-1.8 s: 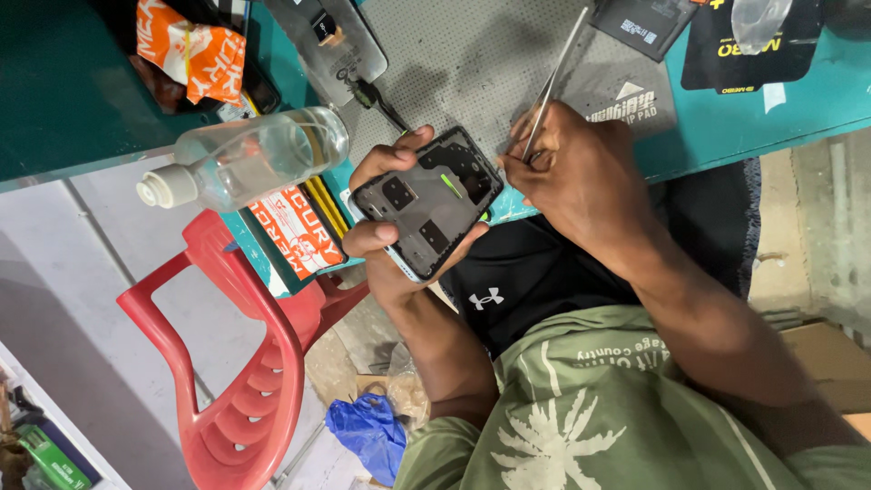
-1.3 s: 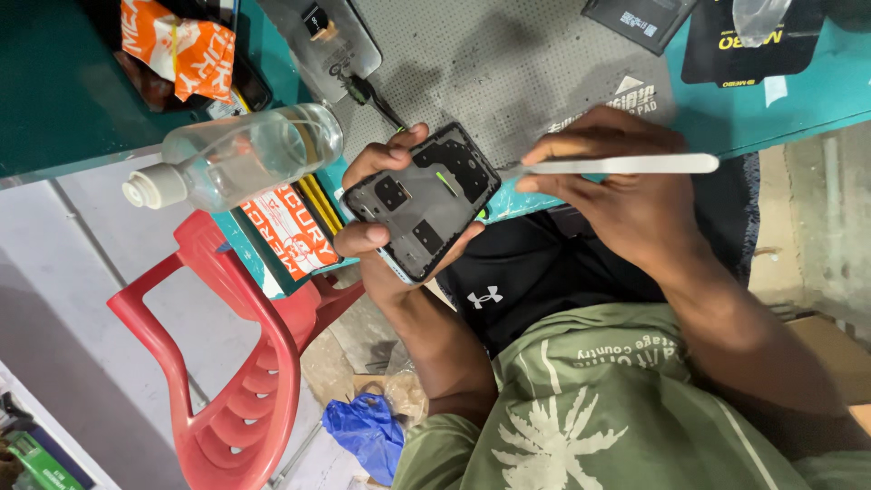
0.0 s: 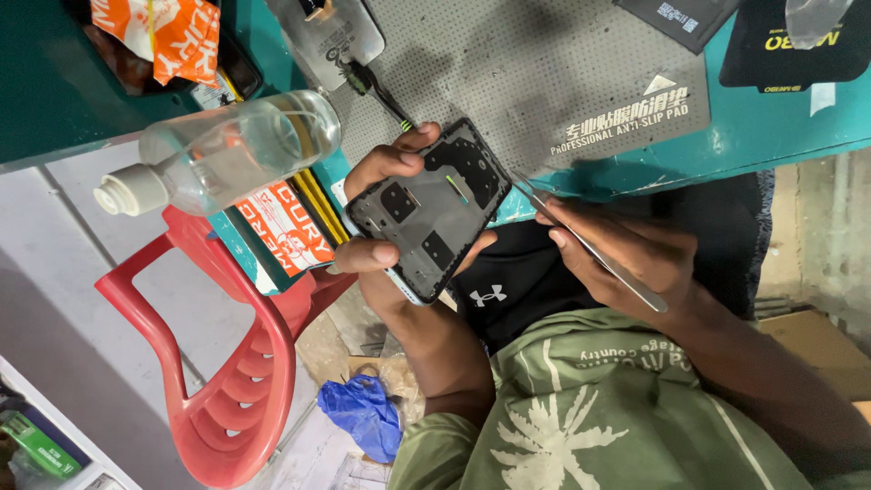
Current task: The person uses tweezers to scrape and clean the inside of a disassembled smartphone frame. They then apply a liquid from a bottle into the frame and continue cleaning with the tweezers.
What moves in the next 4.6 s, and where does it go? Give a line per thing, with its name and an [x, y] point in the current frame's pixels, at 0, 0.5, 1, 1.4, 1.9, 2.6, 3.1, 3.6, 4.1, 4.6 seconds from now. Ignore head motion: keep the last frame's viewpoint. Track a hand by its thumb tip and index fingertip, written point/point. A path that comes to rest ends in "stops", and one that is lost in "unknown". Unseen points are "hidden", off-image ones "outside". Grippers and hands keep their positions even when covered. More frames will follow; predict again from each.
smartphone frame: [429, 208] [434, 206] [441, 201] [434, 208] [409, 214] [425, 215] [424, 221] stops
metal tweezers: [588, 245] [572, 251] [569, 251] [574, 255] [554, 266] [558, 268] [559, 267] [556, 261] [561, 241] [564, 255]
left hand: [503, 243]/[400, 245] [502, 235]/[416, 226] [507, 229]/[406, 230] [501, 238]/[405, 226] [469, 245]/[388, 189] [496, 246]/[395, 247] [495, 245]/[395, 255] [498, 250]/[393, 262] [491, 250]/[385, 251] [491, 246]/[385, 259]
right hand: [555, 232]/[550, 200] [545, 234]/[550, 204] [547, 229]/[551, 201] [551, 233]/[553, 206] [536, 236]/[530, 212] [536, 239]/[535, 216] [538, 240]/[538, 218] [533, 231]/[534, 210] [534, 223]/[534, 192] [540, 234]/[540, 207]

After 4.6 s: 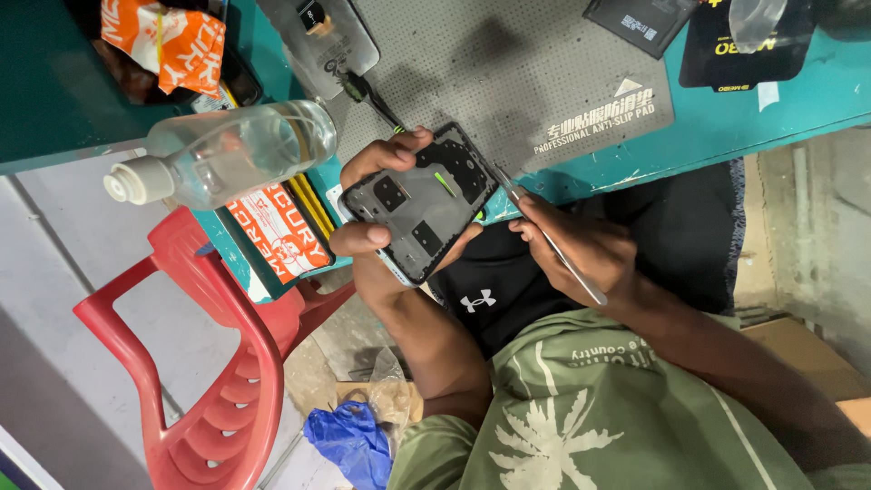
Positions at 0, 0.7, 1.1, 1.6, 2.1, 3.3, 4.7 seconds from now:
left hand: [485, 228]/[390, 230] [488, 228]/[394, 222] [491, 227]/[398, 224] [489, 223]/[398, 223] [491, 224]/[399, 219] stops

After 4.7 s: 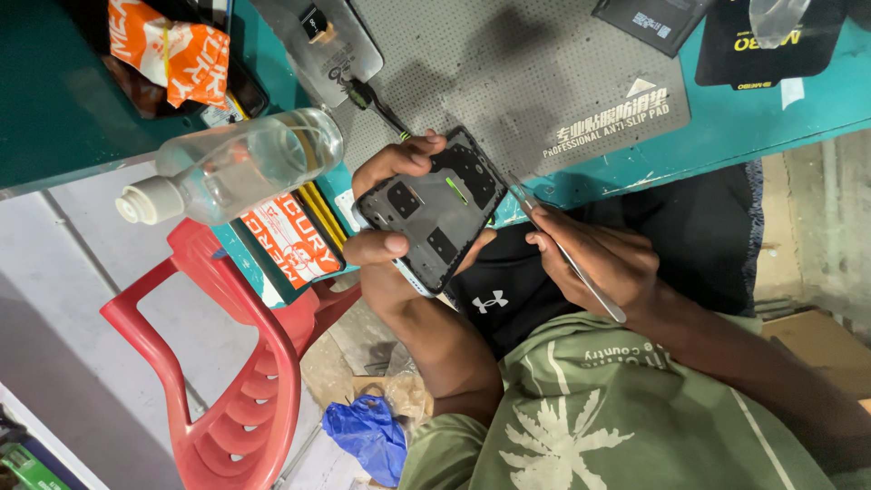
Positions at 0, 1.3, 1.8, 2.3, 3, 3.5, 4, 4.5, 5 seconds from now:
smartphone frame: [431, 210] [423, 228] [417, 231] [418, 226] [429, 206] [432, 205] [435, 206] [434, 206] [442, 205]
metal tweezers: [569, 256] [549, 269] [657, 251] [564, 86] [537, 76] [514, 79] [514, 81] [514, 81] [526, 87]
left hand: [496, 235]/[405, 237] [486, 253]/[399, 245] [482, 253]/[387, 249] [480, 253]/[388, 249] [490, 238]/[403, 230] [496, 242]/[404, 235] [500, 242]/[413, 239] [501, 231]/[408, 229] [503, 232]/[414, 219]
right hand: [544, 233]/[543, 206] [543, 232]/[548, 215] [575, 220]/[566, 203] [516, 162]/[524, 139] [498, 146]/[512, 103] [497, 156]/[521, 114] [499, 155]/[519, 119] [500, 155]/[520, 127] [505, 157]/[521, 136]

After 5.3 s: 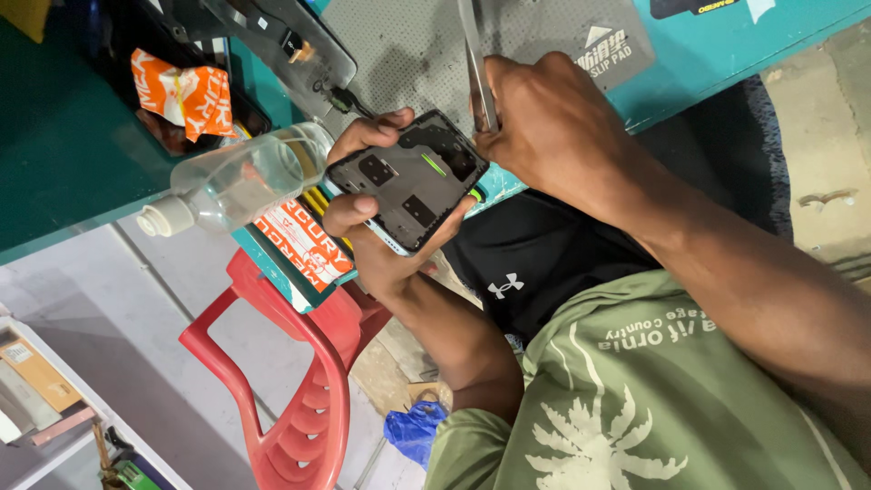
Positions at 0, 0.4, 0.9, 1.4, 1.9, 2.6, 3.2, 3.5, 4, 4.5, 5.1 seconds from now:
metal tweezers: [475, 57] [492, 50] [488, 59] [490, 62] [482, 53] [492, 56] [485, 56] [483, 64] [469, 57] [471, 85] [472, 72]
right hand: [487, 134]/[502, 109] [480, 128]/[494, 102] [485, 140]/[501, 121] [487, 146]/[500, 128] [481, 138]/[492, 117] [477, 138]/[492, 116] [480, 134]/[489, 114] [484, 141]/[491, 122] [473, 142]/[492, 125] [475, 146]/[483, 126] [478, 146]/[491, 129]

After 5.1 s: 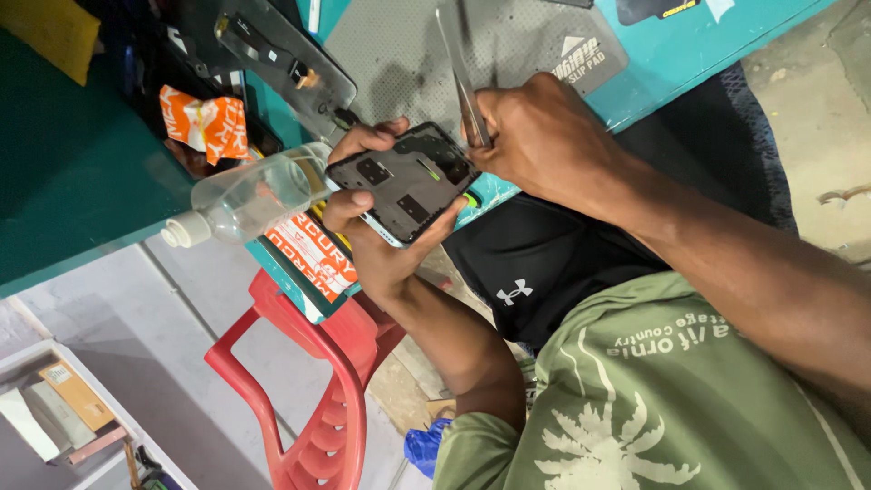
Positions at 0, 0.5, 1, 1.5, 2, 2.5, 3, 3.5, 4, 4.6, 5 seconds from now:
metal tweezers: [461, 82] [474, 65] [463, 71] [467, 70] [474, 71] [470, 71] [483, 86] [485, 91] [456, 88] [456, 78] [441, 117]
right hand: [472, 151]/[482, 133] [469, 143]/[478, 118] [467, 143]/[475, 123] [472, 141]/[473, 126] [473, 144]/[472, 133] [470, 143]/[474, 129] [472, 150]/[478, 133] [471, 153]/[477, 145] [478, 154]/[498, 139] [494, 160]/[518, 155] [496, 169]/[510, 147]

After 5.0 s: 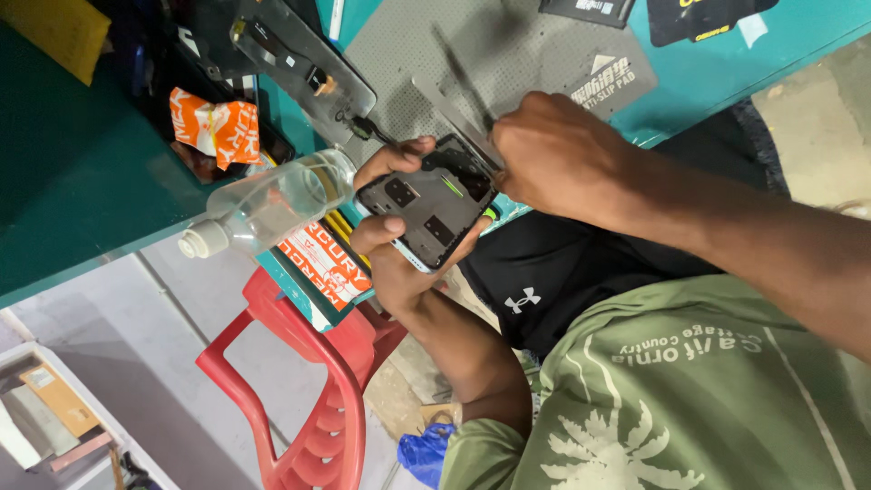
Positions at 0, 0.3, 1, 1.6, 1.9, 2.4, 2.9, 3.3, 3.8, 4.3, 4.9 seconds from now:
smartphone frame: [427, 201] [412, 212] [337, 303] [320, 276] [293, 294] [300, 291] [304, 292] [308, 292] [327, 294] [318, 321] [325, 307]
metal tweezers: [457, 125] [527, 59] [471, 110] [423, 93] stops
green and black toothbrush: [393, 144] [393, 144] [393, 144] [482, 162] [470, 287] [462, 290] [478, 295] [461, 329] [479, 329] [483, 305] [443, 59]
left hand: [493, 219]/[400, 216] [478, 230]/[366, 240] [331, 363]/[260, 270] [289, 325]/[292, 202] [276, 347]/[310, 219] [297, 347]/[283, 214] [312, 341]/[268, 223] [327, 346]/[280, 225] [331, 349]/[274, 221] [331, 362]/[250, 266] [319, 351]/[260, 257]
right hand: [512, 179]/[527, 159] [500, 131]/[503, 95] [468, 127]/[479, 111] [489, 167]/[471, 154] [491, 279]/[460, 278] [486, 278]/[436, 300] [500, 282]/[464, 296] [484, 318]/[436, 328] [495, 319]/[458, 330] [502, 294]/[455, 307] [475, 101]/outside

